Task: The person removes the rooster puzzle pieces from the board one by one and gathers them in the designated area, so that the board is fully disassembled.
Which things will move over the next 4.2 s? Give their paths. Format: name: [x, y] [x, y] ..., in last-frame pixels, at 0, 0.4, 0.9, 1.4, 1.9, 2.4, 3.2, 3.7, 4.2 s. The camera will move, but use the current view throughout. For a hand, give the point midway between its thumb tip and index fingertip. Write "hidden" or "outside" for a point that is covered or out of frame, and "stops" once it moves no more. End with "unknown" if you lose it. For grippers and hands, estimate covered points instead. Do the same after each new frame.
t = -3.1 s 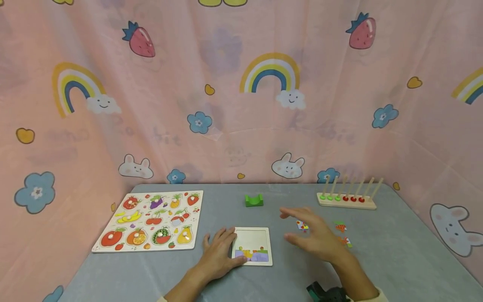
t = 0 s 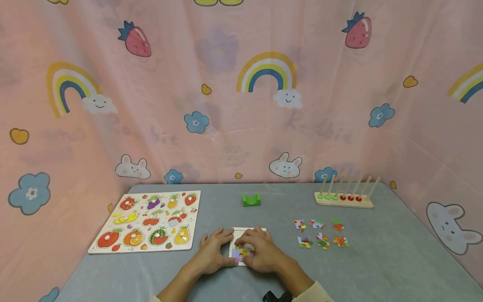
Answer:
purple and yellow corner puzzle piece: [237, 253] [237, 253] [241, 249] [252, 246] [269, 244] [284, 247] [306, 251] [309, 256] [309, 260]
right hand: [247, 250] [244, 251] [248, 246] [259, 242] [275, 239] [290, 243] [311, 247] [314, 251] [313, 256]

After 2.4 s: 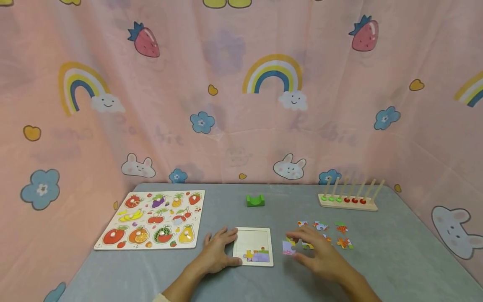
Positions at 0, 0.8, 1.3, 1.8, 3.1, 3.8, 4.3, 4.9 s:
purple and yellow corner puzzle piece: [288, 247] [310, 252] [313, 257] [313, 262] stops
right hand: [294, 244] [315, 248] [318, 252] [317, 257] [314, 246] [291, 237] [269, 237] [257, 238]

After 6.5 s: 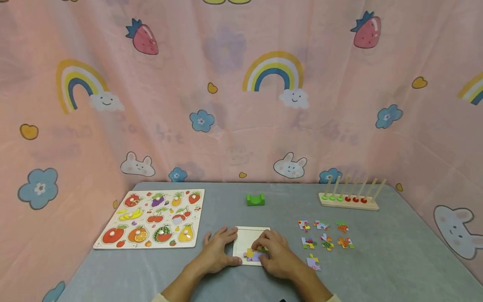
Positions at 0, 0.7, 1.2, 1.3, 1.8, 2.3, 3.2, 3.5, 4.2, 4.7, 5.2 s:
yellow and purple edge puzzle piece: [252, 255] [252, 259] [251, 259] [252, 255] [255, 252] [263, 253] [281, 252] [293, 252] [307, 254] [316, 253] [327, 256]
right hand: [264, 253] [259, 257] [258, 257] [258, 255] [261, 251] [269, 251] [286, 251] [298, 251] [312, 253] [321, 252] [330, 253]

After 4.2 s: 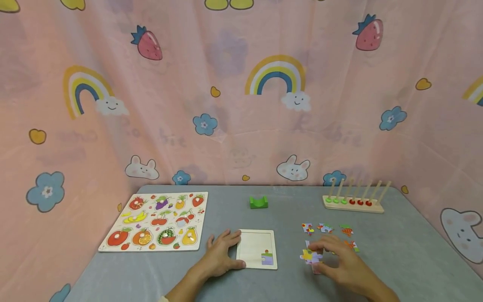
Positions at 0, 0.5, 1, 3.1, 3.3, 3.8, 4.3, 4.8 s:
yellow and purple edge puzzle piece: [311, 257] [320, 256] [331, 259] [337, 267] stops
right hand: [316, 256] [325, 256] [334, 256] [335, 247] [330, 246] [320, 243] [304, 240] [293, 240]

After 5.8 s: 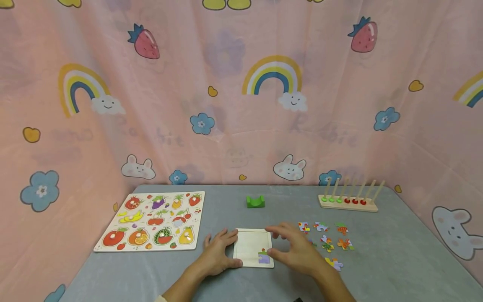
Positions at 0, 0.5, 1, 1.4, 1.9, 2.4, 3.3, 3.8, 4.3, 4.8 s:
purple and green corner puzzle piece: [263, 258] [263, 258] [263, 258] [264, 256] [264, 256] [263, 256] [271, 247] [280, 245] [290, 244] [306, 244]
right hand: [272, 239] [268, 244] [267, 250] [266, 255] [268, 254] [268, 254] [275, 244] [283, 242] [292, 241] [308, 241]

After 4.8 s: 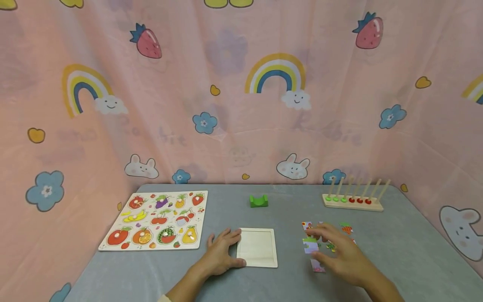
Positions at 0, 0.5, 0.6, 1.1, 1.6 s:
purple and green corner puzzle piece: [310, 245] [325, 247] [328, 247] [343, 250] [358, 254]
right hand: [312, 242] [326, 243] [329, 243] [344, 246] [356, 249]

